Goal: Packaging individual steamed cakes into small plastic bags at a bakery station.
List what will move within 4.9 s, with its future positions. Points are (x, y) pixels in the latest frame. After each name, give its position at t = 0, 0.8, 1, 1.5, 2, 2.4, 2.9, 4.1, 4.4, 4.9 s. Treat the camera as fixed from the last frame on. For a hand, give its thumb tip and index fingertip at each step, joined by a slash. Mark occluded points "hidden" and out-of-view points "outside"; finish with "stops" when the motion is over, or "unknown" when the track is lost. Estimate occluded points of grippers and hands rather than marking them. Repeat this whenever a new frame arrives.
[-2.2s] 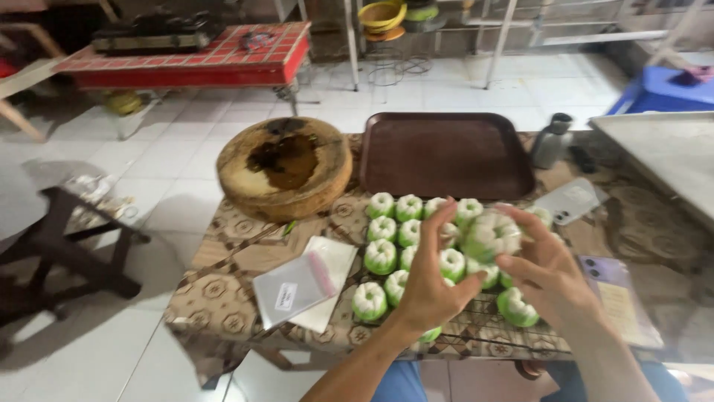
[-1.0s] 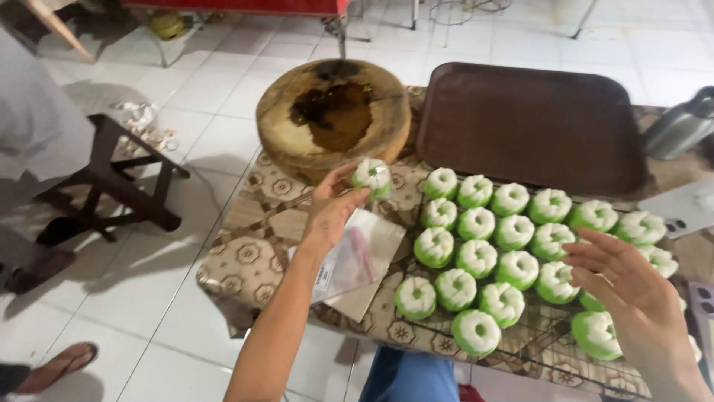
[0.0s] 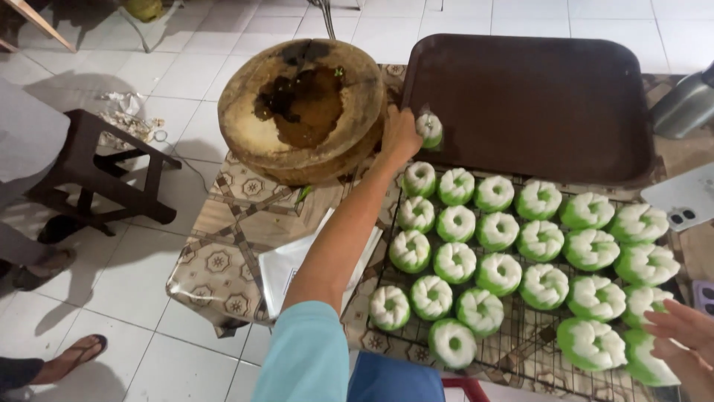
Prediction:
small clear plastic bag: hidden hidden hidden hidden (312, 263) (312, 263) (323, 260) (462, 291) (497, 317) (547, 335)
left hand: (412, 137)/(414, 127) (347, 300)/(322, 232) (342, 305)/(317, 227) (340, 290)/(305, 220) (335, 289)/(285, 230) (343, 287)/(293, 232) (336, 285)/(299, 234) (421, 310)/(420, 320) (465, 322)/(456, 329) (508, 354)/(510, 346)
right hand: (660, 342)/(666, 300) (512, 324)/(506, 293) (373, 280)/(368, 266) (345, 244)/(352, 248) (335, 250)/(321, 254) (316, 271)/(313, 270) (326, 241)/(325, 242) (511, 298)/(523, 279) (538, 331)/(539, 300) (583, 328)/(583, 288)

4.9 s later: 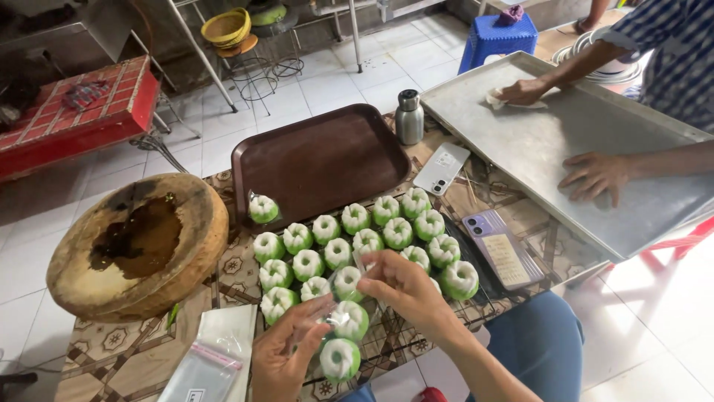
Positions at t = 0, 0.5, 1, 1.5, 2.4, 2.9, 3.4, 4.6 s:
small clear plastic bag: (348, 299) (355, 321) (316, 308) (312, 332) (280, 344) (272, 344) (263, 360) (236, 391)
left hand: (325, 326)/(331, 321) (330, 335)/(320, 346) (298, 319)/(293, 297) (290, 327)/(301, 319) (259, 337)/(262, 346) (225, 370)/(232, 321) (252, 358)/(244, 349) (186, 398)/(201, 348)
right hand: (360, 281)/(361, 258) (358, 306)/(358, 310) (353, 306)/(335, 279) (341, 333)/(315, 323) (301, 360)/(272, 355) (297, 348)/(289, 341) (284, 364)/(271, 360) outside/(227, 372)

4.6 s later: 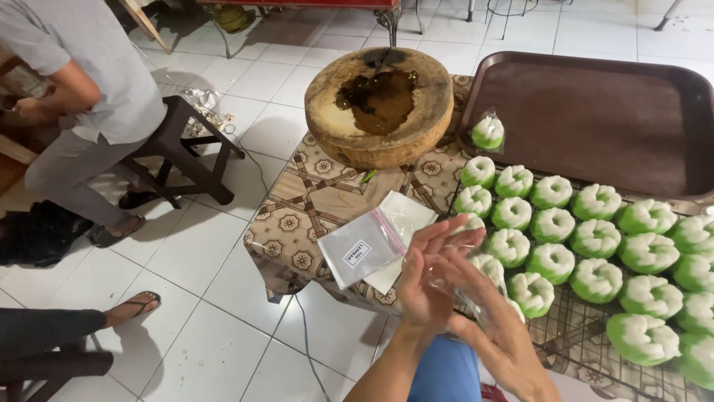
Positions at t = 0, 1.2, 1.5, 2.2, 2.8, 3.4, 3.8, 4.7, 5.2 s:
small clear plastic bag: (460, 279) (447, 266) (462, 273) (470, 281) (494, 295) (510, 292) (538, 303) hidden hidden
left hand: (421, 253)/(448, 223) (435, 244)/(447, 231) (444, 244)/(453, 234) (442, 244)/(455, 233) (469, 253)/(481, 239) (471, 250)/(490, 237) (482, 250)/(498, 243) unknown
right hand: (452, 318)/(448, 256) (425, 332)/(438, 269) (437, 339)/(452, 267) (512, 342)/(497, 302) (507, 352)/(491, 309) (532, 349)/(516, 324) outside/(587, 307) unknown

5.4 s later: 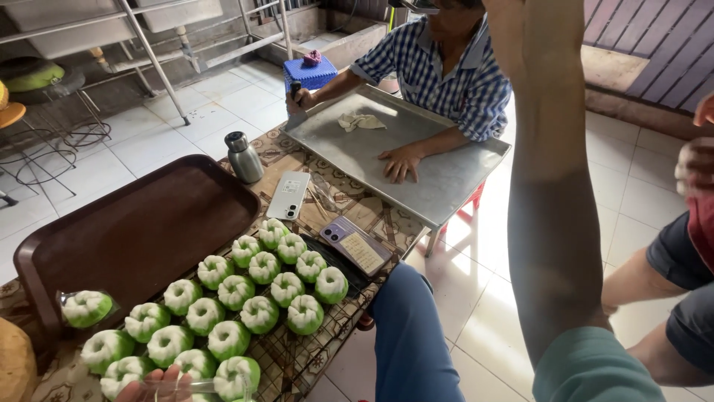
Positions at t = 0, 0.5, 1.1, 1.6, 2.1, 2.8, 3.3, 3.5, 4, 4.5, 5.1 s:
green and white steamed cake: outside outside outside outside outside outside outside outside outside (221, 389) (214, 383)
small clear plastic bag: hidden outside outside outside outside outside outside outside outside (216, 386) (211, 381)

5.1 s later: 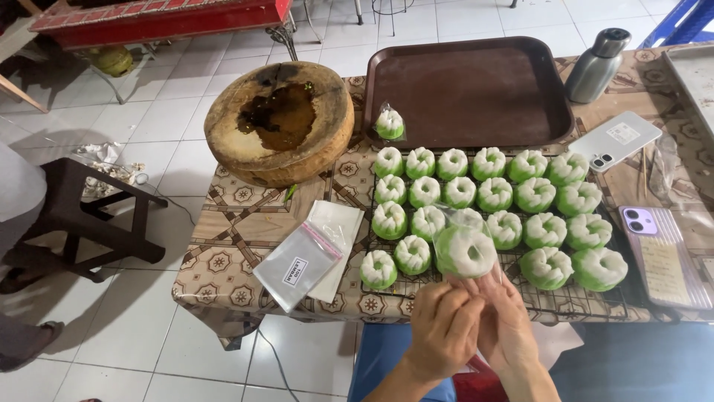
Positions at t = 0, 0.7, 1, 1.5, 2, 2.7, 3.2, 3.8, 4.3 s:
green and white steamed cake: (465, 252) (436, 267) (440, 294) (437, 334) (447, 345) (457, 359) (465, 370) (479, 305) (472, 276)
small clear plastic bag: (464, 249) (436, 269) (443, 296) (443, 332) (447, 345) (456, 356) (467, 364) (481, 301) (478, 269)
left hand: (481, 304)/(481, 300) (473, 326)/(479, 316) (431, 338)/(445, 324) (433, 306)/(449, 312) (444, 315)/(440, 316) (451, 313)/(449, 320) (465, 332)/(461, 329) (492, 263)/(483, 263) (482, 234)/(471, 235)
right hand: (483, 277)/(473, 248) (461, 289)/(450, 254) (469, 306)/(443, 281) (467, 305)/(449, 304) (473, 300)/(471, 315) (486, 330)/(485, 338) (503, 315)/(497, 343) (518, 260)/(515, 277) (504, 230)/(504, 243)

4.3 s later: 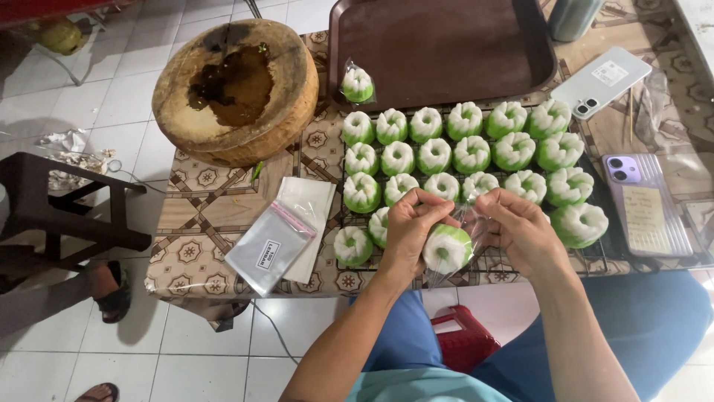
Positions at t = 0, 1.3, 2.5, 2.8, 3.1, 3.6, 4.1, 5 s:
green and white steamed cake: (447, 249) (439, 248) (456, 264) (461, 263) (466, 262) (467, 262) (460, 263) (429, 297)
small clear plastic bag: (453, 241) (442, 239) (459, 254) (465, 253) (470, 253) (470, 253) (464, 254) (443, 294)
left hand: (455, 204)/(444, 205) (441, 197)/(427, 187) (432, 224)/(446, 235) (432, 224)/(439, 233) (429, 220)/(445, 234) (432, 226)/(436, 231) (447, 230)/(451, 242) (446, 260)/(443, 264)
right hand: (480, 197)/(480, 211) (467, 222)/(452, 237) (491, 236)/(477, 246) (495, 235)/(490, 255) (502, 232)/(493, 252) (496, 234)/(487, 238) (496, 237)/(486, 241) (485, 264)/(470, 262)

